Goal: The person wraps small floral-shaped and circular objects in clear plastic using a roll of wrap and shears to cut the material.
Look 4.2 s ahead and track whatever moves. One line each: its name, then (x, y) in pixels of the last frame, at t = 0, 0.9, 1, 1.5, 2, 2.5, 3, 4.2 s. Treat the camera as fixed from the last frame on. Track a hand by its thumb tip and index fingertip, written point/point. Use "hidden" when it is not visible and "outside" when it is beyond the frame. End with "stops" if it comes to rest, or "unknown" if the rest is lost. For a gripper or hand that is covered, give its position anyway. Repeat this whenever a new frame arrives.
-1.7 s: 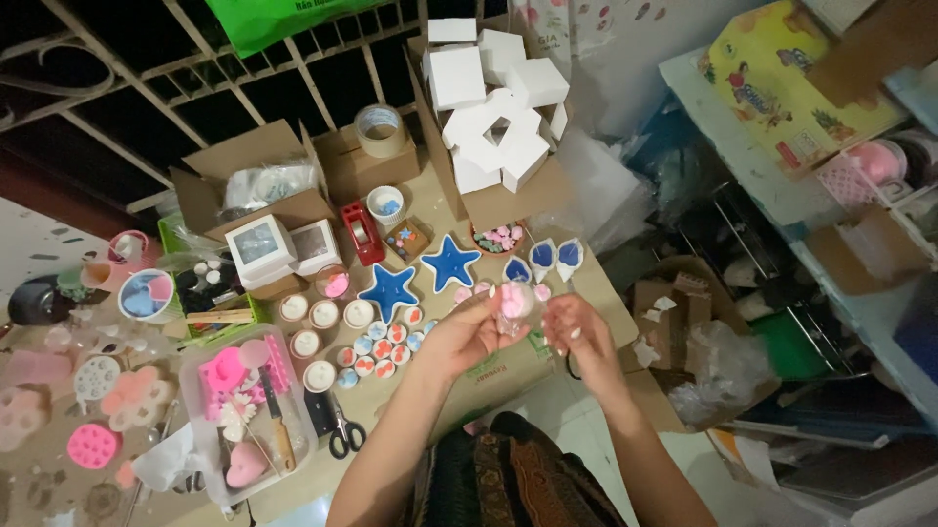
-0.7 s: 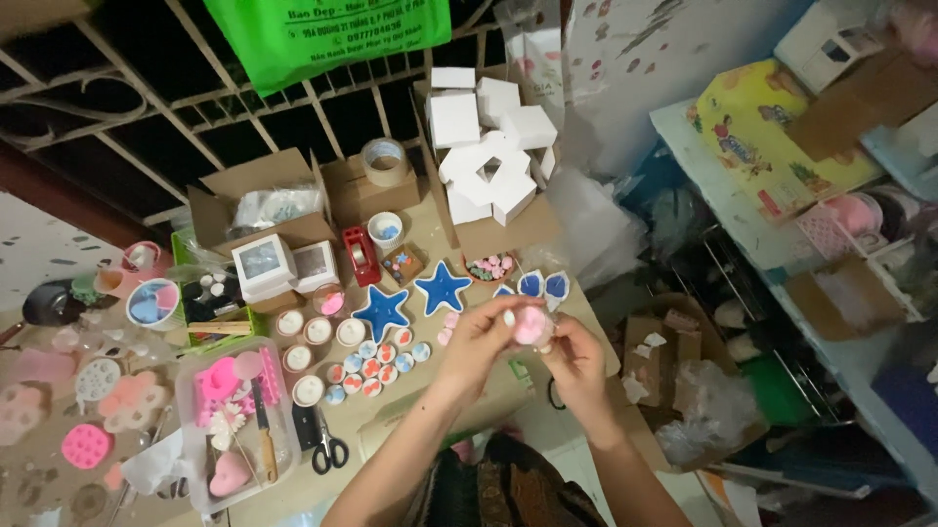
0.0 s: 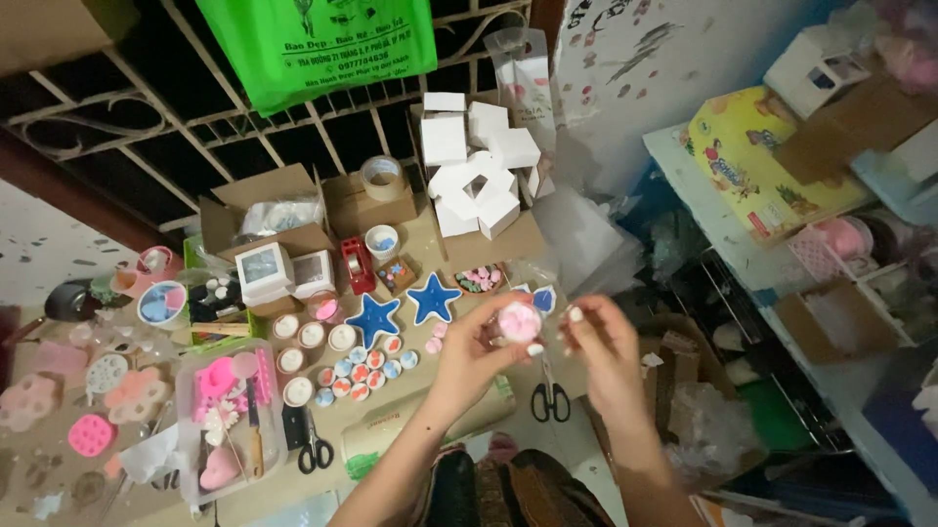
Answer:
pink flower-shaped candle: (519, 322) (534, 343) (534, 338) (540, 311) (546, 308) (521, 324) (524, 336) (508, 328)
left hand: (528, 349)/(529, 299) (537, 365)/(533, 323) (542, 364)/(531, 314) (543, 336)/(545, 286) (538, 327)/(523, 279) (523, 336)/(519, 305) (522, 349)/(517, 319) (495, 325)/(508, 317)
right hand: (565, 325)/(567, 317) (545, 323)/(531, 316) (544, 329)/(528, 322) (547, 330)/(558, 289) (524, 317)/(559, 302) (530, 323)/(530, 304) (538, 304)/(533, 304) (531, 325)/(528, 311)

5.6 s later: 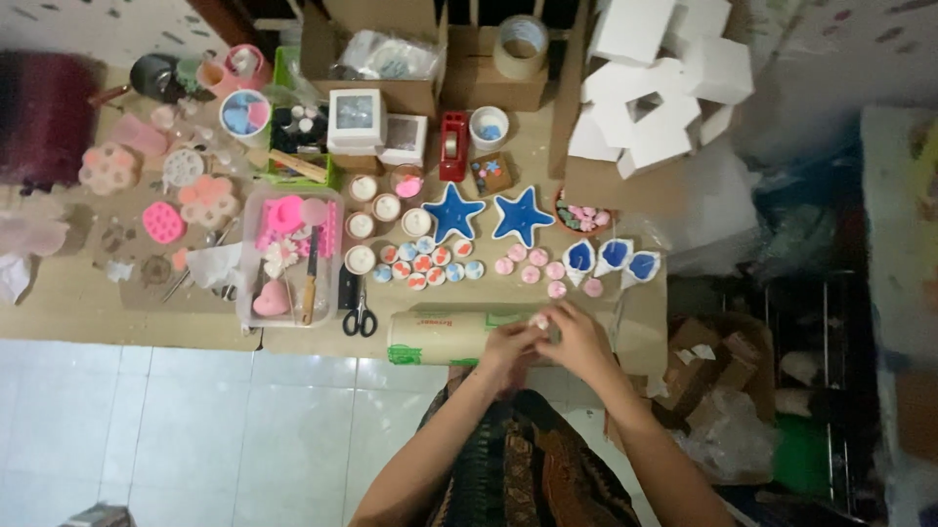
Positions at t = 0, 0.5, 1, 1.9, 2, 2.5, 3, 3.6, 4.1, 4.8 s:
pink flower-shaped candle: (544, 329) (551, 311) (558, 294) stops
pink flower-shaped candle: (592, 287) (592, 287) (592, 287) (592, 287) (592, 287) (592, 287) (592, 287) (592, 287) (596, 311) (549, 293)
roll of plastic wrap with green print: (472, 335) (483, 327) (479, 337) (481, 336) (482, 336) (478, 337) (484, 347) (501, 358) (498, 352) (478, 360)
left hand: (539, 330)/(540, 325) (393, 331)/(396, 330) (453, 335)/(451, 326) (495, 337)/(497, 311) (504, 338)/(505, 312) (505, 320)/(510, 313) (510, 326)/(515, 321) (508, 333)/(513, 327) (509, 331)/(514, 324) (513, 317)/(520, 310)
right hand: (541, 341)/(544, 311) (515, 276)/(520, 256) (518, 315)/(520, 310) (525, 314)/(525, 310) (518, 313)/(520, 311) (559, 314)/(561, 309) (561, 362)/(555, 353) (596, 313)/(618, 294) (597, 326)/(606, 300) (554, 304)/(548, 282)

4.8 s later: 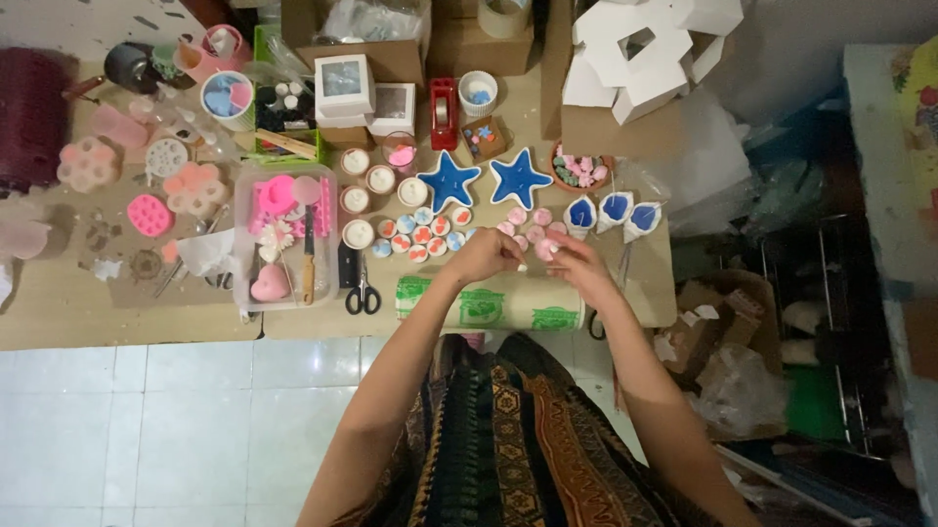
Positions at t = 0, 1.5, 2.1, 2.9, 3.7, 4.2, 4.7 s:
pink flower-shaped candle: (547, 249) (513, 292) (503, 287) (504, 279) (506, 278) stops
large black-handled shears: (620, 290) (620, 290) (620, 290) (576, 381) (571, 338) (564, 334) (522, 329)
right hand: (555, 252)/(547, 233) (502, 293)/(509, 273) (513, 293)/(529, 259) (600, 384)/(559, 389) (561, 367)/(573, 364) (579, 368)/(591, 342) (527, 360)/(543, 350)

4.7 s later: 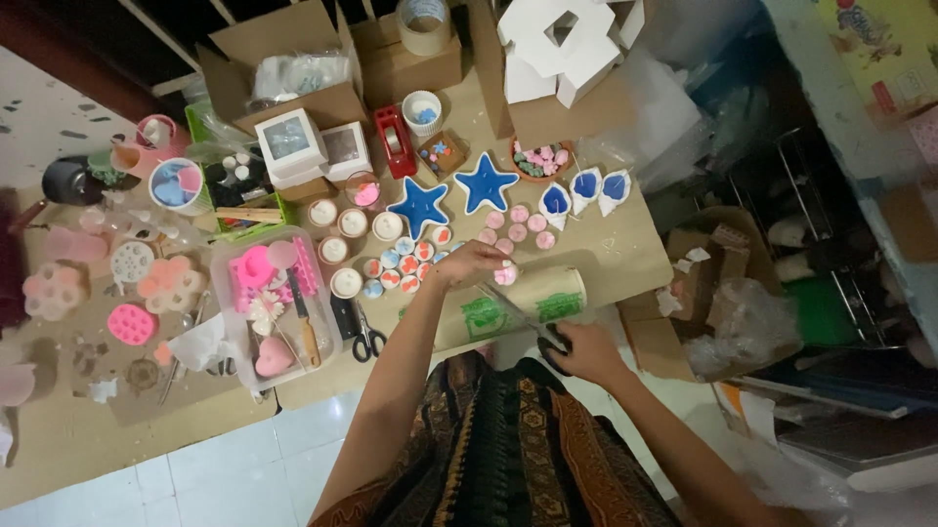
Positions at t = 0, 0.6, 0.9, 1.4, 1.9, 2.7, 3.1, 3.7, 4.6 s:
pink flower-shaped candle: (504, 274) (533, 193) (548, 196) (549, 205) (572, 228) (661, 232) (637, 228) (660, 230) (683, 240)
large black-handled shears: (535, 326) (624, 278) (614, 268) hidden hidden (710, 294) stops
left hand: (504, 265)/(508, 263) (513, 185)/(527, 192) (526, 176)/(543, 186) (521, 191)/(540, 191) (553, 204)/(566, 205) (668, 270)/(681, 201) (656, 271)/(667, 195) (681, 274)/(686, 194) (695, 284)/(697, 204)
right hand: (548, 354)/(561, 341) (615, 295)/(635, 304) (612, 266)/(618, 266) (577, 232)/(567, 239) (603, 240)/(596, 242) (670, 235)/(712, 217) (673, 251)/(658, 241) (671, 245)/(672, 223) (737, 234)/(748, 211)

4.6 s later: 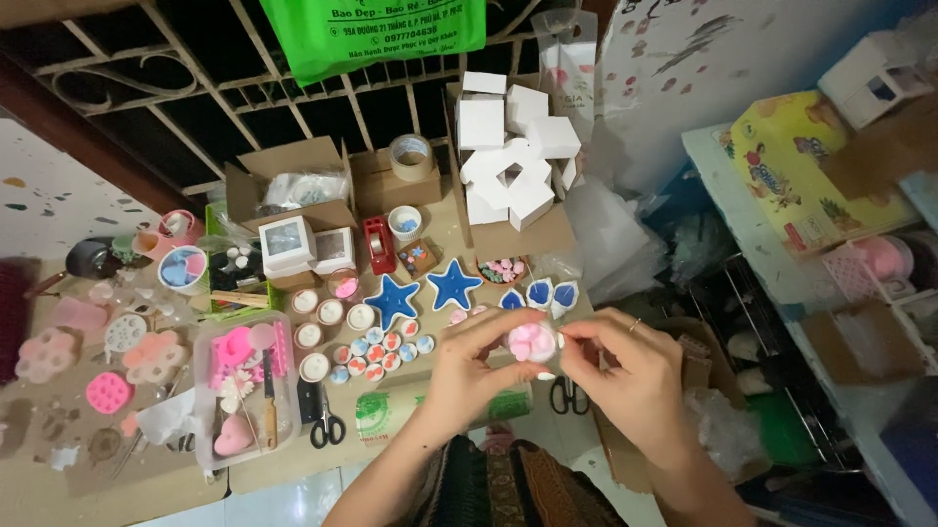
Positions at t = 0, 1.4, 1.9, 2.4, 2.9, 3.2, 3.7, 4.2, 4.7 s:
pink flower-shaped candle: (532, 341) (546, 338) (549, 332) (545, 317) (543, 330) (541, 338) (553, 369) (525, 399) (534, 340)
left hand: (544, 376)/(541, 316) (559, 371)/(556, 313) (554, 360)/(553, 275) (525, 320)/(531, 293) (527, 332)/(531, 303) (523, 337)/(531, 315) (536, 360)/(547, 344) (517, 389)/(518, 385) (395, 393)/(384, 387)
right hand: (567, 339)/(571, 323) (552, 332)/(527, 330) (553, 357)/(561, 307) (548, 356)/(581, 324) (563, 319)/(564, 317) (565, 302)/(565, 305) (558, 366)/(534, 348) (523, 421)/(520, 383) (534, 344)/(541, 332)

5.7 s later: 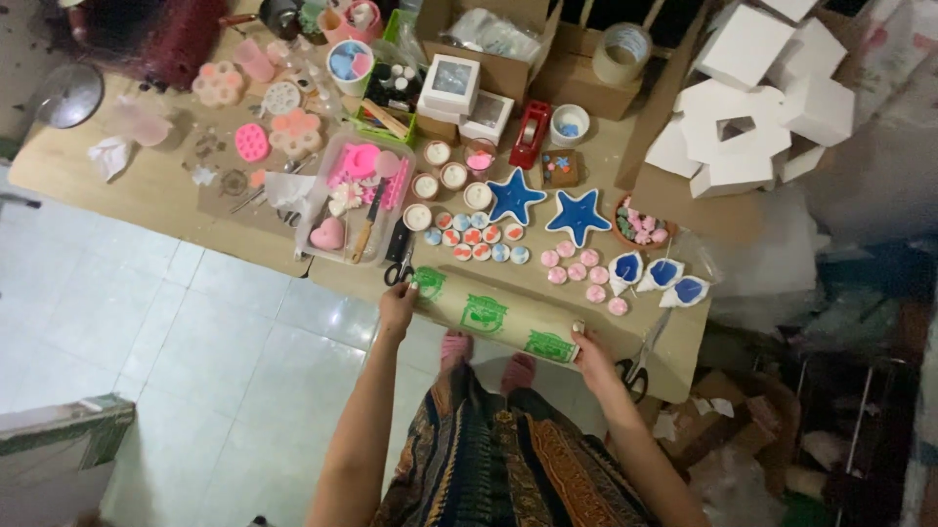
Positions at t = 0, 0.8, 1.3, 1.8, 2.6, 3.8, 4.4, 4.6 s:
roll of plastic wrap with green print: (494, 315) (481, 318) (478, 320) (476, 321) (477, 306) (464, 289) stops
round blue and white candle: (519, 255) (519, 255) (519, 255) (519, 255) (519, 255) (519, 255) (518, 254) (480, 254)
left hand: (416, 285)/(415, 286) (413, 313)/(410, 306) (408, 322)/(403, 316) (408, 329)/(400, 320) (412, 302)/(406, 274) (436, 281)/(435, 286) (432, 263)/(440, 259) (433, 265)/(441, 260)
right hand: (576, 330)/(570, 324) (489, 309)/(491, 303) (484, 314)/(486, 310) (454, 295)/(457, 295) (465, 284)/(465, 282) (559, 296)/(571, 299) (505, 262)/(524, 248) (478, 265)/(487, 240)

